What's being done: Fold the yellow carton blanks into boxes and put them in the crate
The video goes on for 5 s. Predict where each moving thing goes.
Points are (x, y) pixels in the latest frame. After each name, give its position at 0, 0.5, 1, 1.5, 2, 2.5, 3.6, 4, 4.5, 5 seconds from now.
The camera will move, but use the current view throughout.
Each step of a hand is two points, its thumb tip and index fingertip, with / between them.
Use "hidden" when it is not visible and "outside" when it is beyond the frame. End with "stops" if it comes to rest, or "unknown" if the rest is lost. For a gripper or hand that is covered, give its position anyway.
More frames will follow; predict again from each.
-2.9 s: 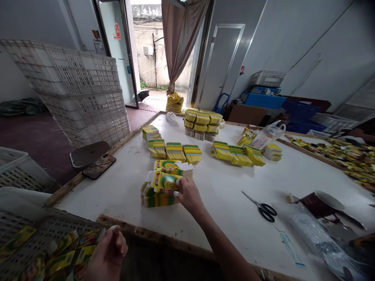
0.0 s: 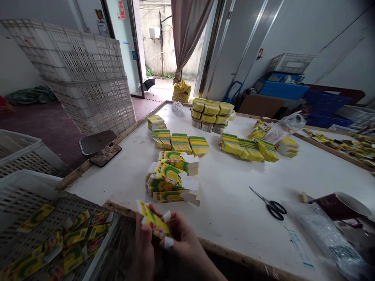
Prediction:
yellow carton: (155, 219) (167, 213) (174, 236) (180, 226) (180, 228) (175, 221) (175, 223) (170, 225) (170, 224) (71, 218)
right hand: (160, 248)/(165, 223) (175, 223)/(172, 219) (189, 221)/(184, 226) (191, 218)/(179, 209) (177, 225)/(171, 219) (185, 226)/(184, 224) (181, 225)/(175, 203) (180, 231)/(176, 226) (177, 230)/(175, 221) (194, 201)/(200, 192)

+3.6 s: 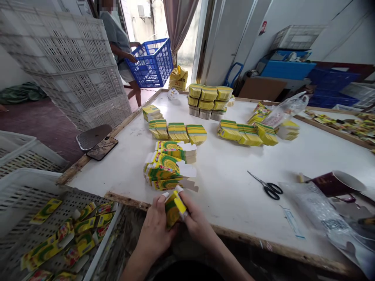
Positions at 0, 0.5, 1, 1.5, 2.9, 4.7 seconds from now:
yellow carton: (174, 208) (170, 210) (169, 209) (72, 209) hidden hidden
yellow carton: hidden hidden (168, 163) (168, 163) (143, 212) (156, 205)
left hand: (173, 220)/(167, 196) (170, 221)/(164, 197) (172, 217)/(164, 197) (118, 206)/(69, 211) (132, 211)/(155, 201) unknown
right hand: (180, 209)/(174, 190) (179, 215)/(175, 211) (177, 214)/(174, 207) (193, 187)/(199, 178) (159, 233)/(164, 219) (163, 223)/(166, 206)

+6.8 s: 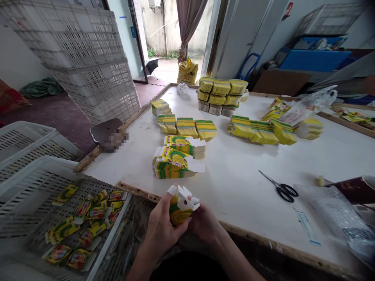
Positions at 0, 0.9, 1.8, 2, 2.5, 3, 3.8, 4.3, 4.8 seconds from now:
yellow carton: (182, 206) (176, 208) (171, 196) (105, 197) (96, 225) stops
yellow carton: (175, 158) (175, 158) (175, 158) (176, 158) (171, 161) (154, 199) (174, 205) (175, 207) (172, 209)
left hand: (186, 216)/(174, 188) (182, 212)/(176, 189) (171, 205)/(159, 185) (108, 203)/(122, 190) (145, 196)/(150, 186) (144, 203)/(159, 194) (186, 216)/(173, 190) (186, 215)/(174, 192) (183, 217)/(178, 192)
right hand: (189, 193)/(177, 202) (182, 210)/(172, 191) (179, 206)/(184, 176) (190, 175)/(190, 163) (182, 177)/(182, 160) (166, 214)/(169, 198) (191, 194)/(192, 179) (192, 197)/(177, 201) (175, 207)/(171, 192)

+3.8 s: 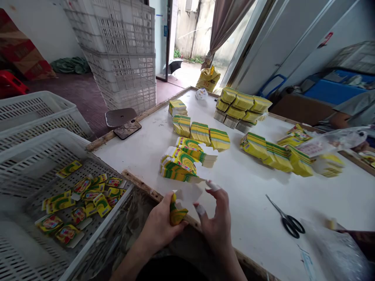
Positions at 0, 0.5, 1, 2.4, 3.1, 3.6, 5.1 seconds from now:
yellow carton: (179, 208) (184, 210) (179, 211) (94, 199) stops
yellow carton: (182, 159) (182, 159) (182, 159) (183, 159) (184, 160) (150, 198) (172, 196)
left hand: (186, 221)/(178, 192) (187, 221)/(181, 195) (182, 222)/(183, 196) (116, 192)/(137, 183) (159, 190)/(164, 187) (142, 191)/(156, 185) (162, 193)/(164, 192)
right hand: (197, 201)/(202, 187) (199, 205)/(181, 205) (179, 210)/(176, 194) (194, 172)/(195, 161) (194, 174)/(194, 162) (166, 218)/(170, 194) (178, 205)/(184, 209)

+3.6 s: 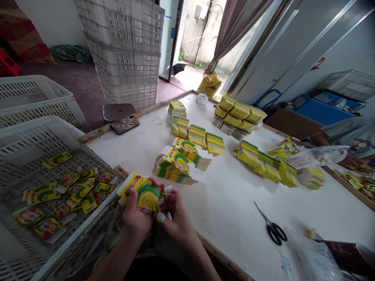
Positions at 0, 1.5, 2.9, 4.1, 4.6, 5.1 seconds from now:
yellow carton: (142, 195) (164, 195) (181, 208) (181, 211) (180, 212) (174, 211)
left hand: (134, 187)/(149, 182) (154, 191)/(157, 190) (181, 228)/(176, 193) (177, 224)/(179, 205) (177, 224)/(177, 202) (173, 220)/(176, 198)
right hand: (156, 216)/(162, 193) (170, 205)/(175, 209) (195, 198)/(183, 190) (174, 201)/(175, 198) (176, 209)/(173, 199) (171, 219)/(172, 192)

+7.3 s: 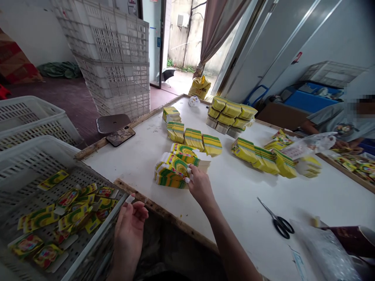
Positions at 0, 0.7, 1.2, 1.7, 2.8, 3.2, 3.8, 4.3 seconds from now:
yellow carton: (177, 165) (144, 211) (153, 211) (165, 203) (170, 215) (177, 217) (175, 213) (179, 213)
left hand: (131, 205)/(133, 197) (128, 212)/(147, 190) (123, 215)/(153, 198) (157, 203)/(158, 198) (176, 226)/(169, 199) (180, 230)/(170, 196) (175, 219)/(170, 203) (175, 223)/(173, 205)
right hand: (189, 179)/(187, 166) (158, 236)/(161, 208) (156, 240)/(160, 211) (172, 216)/(172, 211) (186, 211)/(196, 188) (192, 202)/(175, 209) (184, 206)/(177, 208) (187, 198)/(179, 202)

